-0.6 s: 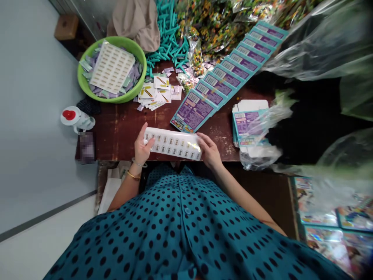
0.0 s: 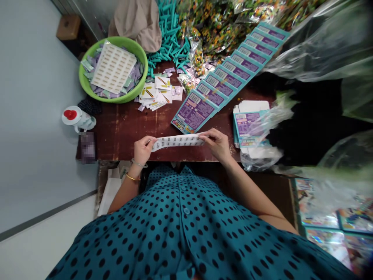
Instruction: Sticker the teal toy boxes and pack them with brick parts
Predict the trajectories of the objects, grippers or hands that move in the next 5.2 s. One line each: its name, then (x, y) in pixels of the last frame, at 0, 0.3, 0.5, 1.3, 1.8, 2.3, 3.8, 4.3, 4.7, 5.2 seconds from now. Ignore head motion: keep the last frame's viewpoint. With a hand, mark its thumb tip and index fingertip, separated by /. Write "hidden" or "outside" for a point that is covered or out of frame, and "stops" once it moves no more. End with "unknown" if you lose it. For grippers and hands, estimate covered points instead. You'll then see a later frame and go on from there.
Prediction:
white sticker sheet strip: (178, 142) (178, 144) (180, 144) (183, 145) stops
left hand: (156, 138)/(157, 141) (157, 137)/(158, 139) (157, 137)/(157, 139) (185, 139)/(181, 141) stops
right hand: (199, 136)/(199, 136) (198, 139)/(201, 140) (203, 136)/(203, 138) (204, 138)/(204, 134) (204, 136)/(201, 133) (206, 138)/(209, 115) (241, 66)/(278, 21) (251, 54)/(280, 17) (242, 61)/(260, 30) (251, 48)/(250, 51)

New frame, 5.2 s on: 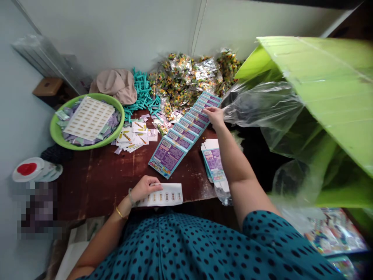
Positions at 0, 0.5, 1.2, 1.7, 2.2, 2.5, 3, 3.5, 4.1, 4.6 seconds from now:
white sticker sheet strip: (159, 195) (161, 185) (165, 186) (161, 185) (161, 190) (161, 193) (153, 190) (161, 183) (171, 175) (172, 182)
left hand: (164, 188)/(160, 190) (163, 180)/(162, 178) (163, 182)/(164, 181) (162, 178)/(160, 180) (165, 179)/(163, 182) (156, 185)/(153, 189) (149, 182)/(146, 189) (158, 175)/(157, 180) (164, 169)/(160, 169) (165, 172)/(161, 171)
right hand: (202, 110)/(202, 110) (169, 172)/(168, 170) (175, 181)/(175, 181) (180, 177)/(171, 176) (171, 183)/(163, 180) (211, 114)/(218, 98) (212, 100)/(217, 94) (208, 97)/(215, 86) (177, 172)/(177, 171) (178, 174)/(176, 160)

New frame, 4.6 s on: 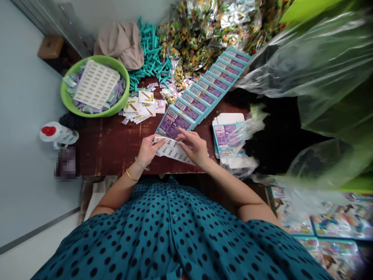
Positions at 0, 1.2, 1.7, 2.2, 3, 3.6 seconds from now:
white sticker sheet strip: (174, 150) hidden (102, 81) stops
row of teal toy boxes: (204, 93) (204, 93) (201, 92) (204, 92) (220, 79) (219, 82)
right hand: (181, 142)/(179, 127) (248, 41)/(249, 45) (248, 37)/(244, 49) (240, 57)/(230, 66) (197, 117)/(209, 78) (232, 59)/(247, 44)

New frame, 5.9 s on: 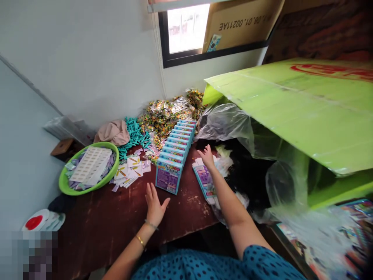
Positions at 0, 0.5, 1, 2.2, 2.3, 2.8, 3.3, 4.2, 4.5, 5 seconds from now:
white sticker sheet strip: (95, 166) (95, 166) hidden (141, 225) (140, 227) (143, 222) (147, 226) (157, 222) (155, 215) (147, 212)
left hand: (167, 195)/(152, 182) (114, 186)/(103, 180) unknown
right hand: (198, 149)/(207, 142) (205, 170)/(207, 163) (192, 189)/(191, 182) (145, 213)/(144, 212) (145, 218)/(143, 218) (144, 209)/(143, 192) (150, 208)/(146, 197) (176, 155)/(178, 156) (169, 163)/(172, 155) (147, 206)/(147, 206)

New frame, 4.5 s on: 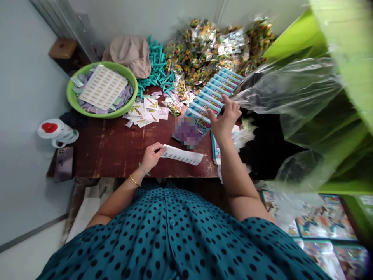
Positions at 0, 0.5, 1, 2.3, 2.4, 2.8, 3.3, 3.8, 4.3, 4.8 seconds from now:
white sticker sheet strip: (181, 155) (173, 150) (176, 150) (175, 156) (175, 156) (178, 156) (172, 155) (170, 155) (173, 161) (170, 167)
left hand: (168, 147)/(166, 151) (168, 146)/(170, 147) (171, 144)/(172, 144) (158, 140)/(157, 145) (158, 140)/(156, 145) (161, 140)/(160, 145) (147, 144)/(147, 148) (150, 150)/(148, 152) (151, 152)/(148, 154) (178, 155)/(175, 157)
right hand: (203, 112)/(209, 103) (170, 146)/(168, 146) (173, 143)/(172, 142) (211, 103)/(212, 100) (211, 103)/(213, 99) (215, 106)/(213, 107) (198, 158)/(196, 148) (189, 155)/(188, 149) (191, 151)/(191, 153) (187, 150)/(186, 154)

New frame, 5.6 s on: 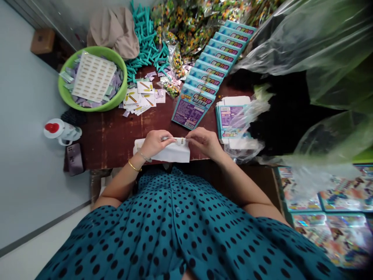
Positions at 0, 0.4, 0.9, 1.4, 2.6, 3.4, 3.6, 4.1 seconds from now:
white sticker sheet strip: (166, 150) (166, 149) (172, 150) (169, 145) (169, 135) (168, 144) (173, 143) (174, 142)
left hand: (175, 140)/(173, 141) (174, 138)/(172, 141) (178, 137)/(171, 144) (170, 133)/(161, 140) (171, 129)/(170, 131) (167, 132)/(164, 139) (172, 134)/(172, 137) (177, 132)/(177, 134)
right hand: (187, 139)/(185, 139) (186, 138)/(182, 123) (187, 136)/(183, 130) (222, 58)/(240, 30) (180, 114)/(177, 108) (186, 143)/(180, 140) (183, 133)/(180, 119) (186, 129)/(185, 117)

